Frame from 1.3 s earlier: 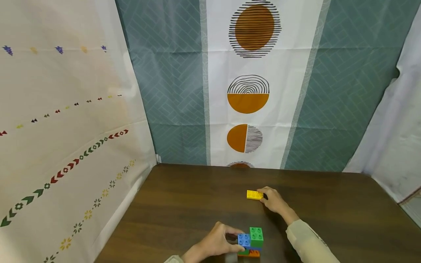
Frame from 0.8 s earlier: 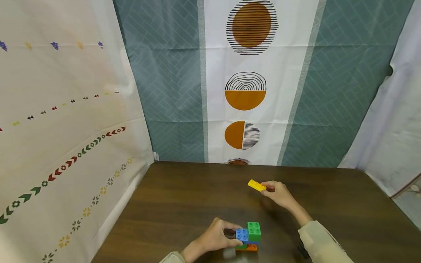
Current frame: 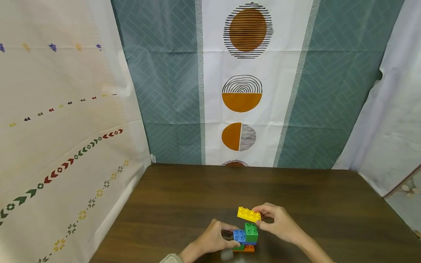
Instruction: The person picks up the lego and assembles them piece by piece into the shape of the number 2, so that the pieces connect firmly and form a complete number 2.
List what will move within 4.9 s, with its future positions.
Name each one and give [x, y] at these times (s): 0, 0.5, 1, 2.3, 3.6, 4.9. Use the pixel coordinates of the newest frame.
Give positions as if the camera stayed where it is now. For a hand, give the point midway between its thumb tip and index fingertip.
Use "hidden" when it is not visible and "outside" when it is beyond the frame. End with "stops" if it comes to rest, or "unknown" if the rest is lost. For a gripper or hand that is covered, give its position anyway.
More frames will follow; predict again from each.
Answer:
flat yellow lego brick: [249, 214] [247, 224] [245, 227] [247, 227] [246, 228] [244, 195]
green, blue and orange lego stack: [245, 239] [245, 239] [245, 239] [245, 239] [245, 242] [247, 217]
left hand: [240, 239] [240, 239] [240, 240] [241, 240] [240, 240] [241, 210]
right hand: [252, 217] [249, 226] [248, 229] [249, 229] [248, 231] [248, 196]

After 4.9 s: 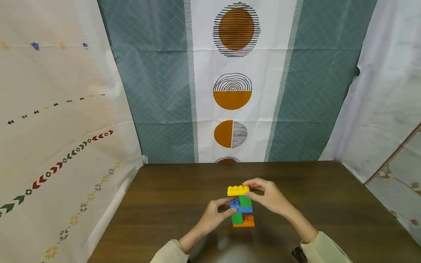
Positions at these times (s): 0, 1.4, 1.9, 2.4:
flat yellow lego brick: [238, 190] [237, 174] stops
green, blue and orange lego stack: [242, 210] [237, 193] stops
right hand: [243, 191] [242, 181] [244, 186] [244, 186]

